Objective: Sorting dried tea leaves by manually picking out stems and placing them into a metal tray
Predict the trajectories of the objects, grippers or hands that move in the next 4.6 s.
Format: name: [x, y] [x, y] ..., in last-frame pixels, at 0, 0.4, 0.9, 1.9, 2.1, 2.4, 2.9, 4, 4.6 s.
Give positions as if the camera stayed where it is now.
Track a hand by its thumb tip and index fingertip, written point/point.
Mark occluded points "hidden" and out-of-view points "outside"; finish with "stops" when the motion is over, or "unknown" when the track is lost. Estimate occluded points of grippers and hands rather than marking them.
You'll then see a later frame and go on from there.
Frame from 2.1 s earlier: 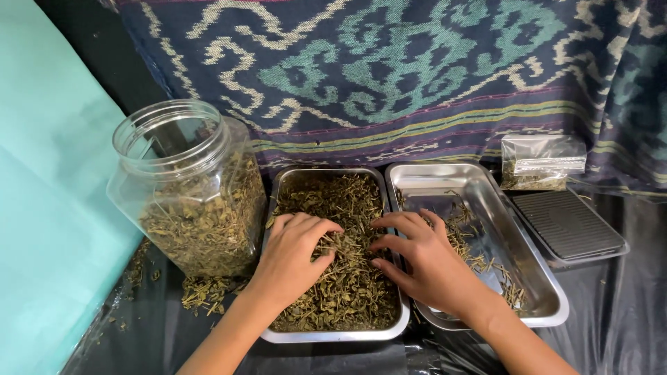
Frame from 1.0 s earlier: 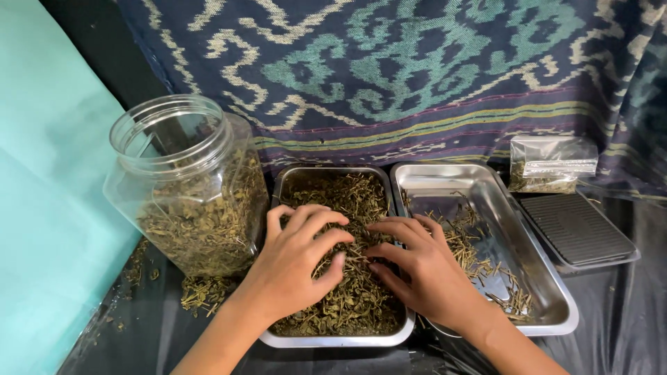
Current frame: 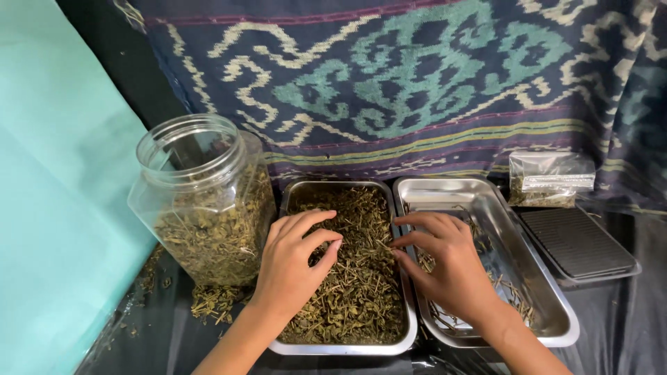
thin dried tea stem: [390, 248] [412, 241] [444, 230] hidden hidden hidden hidden hidden hidden
right hand: [396, 259]/[395, 251] [420, 249]/[421, 245] [453, 238]/[450, 229] [365, 287]/[362, 273] [360, 289]/[360, 279] [366, 288]/[366, 281] [367, 287]/[367, 279] [373, 279]/[372, 274] [374, 280]/[368, 264]

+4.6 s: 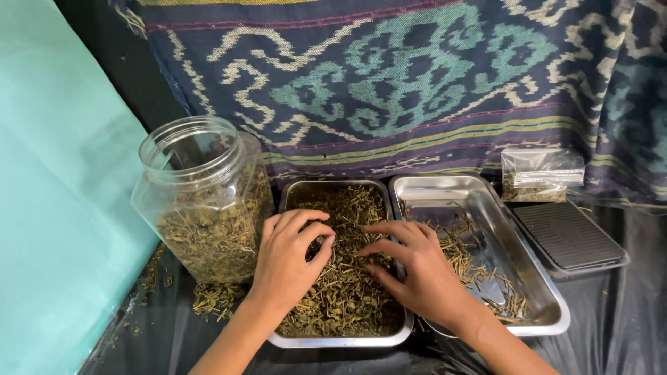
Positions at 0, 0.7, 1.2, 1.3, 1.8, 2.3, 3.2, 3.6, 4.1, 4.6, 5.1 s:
thin dried tea stem: hidden hidden [361, 260] [359, 260] [405, 227] hidden hidden hidden hidden hidden hidden
thin dried tea stem: hidden hidden hidden hidden hidden hidden [389, 240] [427, 222] hidden hidden hidden
left hand: [330, 242]/[329, 240] [341, 256]/[344, 250] [348, 266]/[342, 268] [346, 262]/[340, 265] [329, 237]/[327, 235] [329, 239]/[329, 237] [331, 241]/[328, 242] [331, 239]/[329, 239] [333, 242]/[331, 240] [334, 243]/[333, 243] [337, 248]/[335, 245]
right hand: [369, 271]/[363, 256] [375, 267]/[373, 261] [374, 267]/[371, 258] [373, 269]/[370, 261] [413, 232]/[411, 229] [396, 251]/[397, 245] [396, 249]/[395, 242] [433, 229]/[434, 222] [386, 264]/[374, 250] [381, 263]/[379, 256] [379, 263]/[381, 259]

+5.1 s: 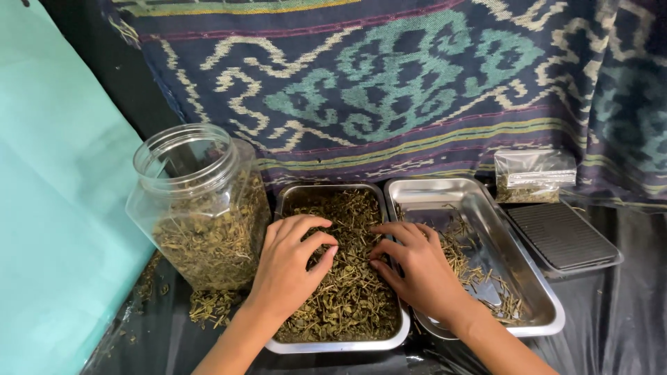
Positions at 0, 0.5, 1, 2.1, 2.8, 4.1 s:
left hand: [333, 252]/[331, 249] [335, 255]/[333, 249] [339, 258]/[338, 249] [348, 259]/[346, 257] [331, 248]/[330, 246] [359, 268]/[353, 263]

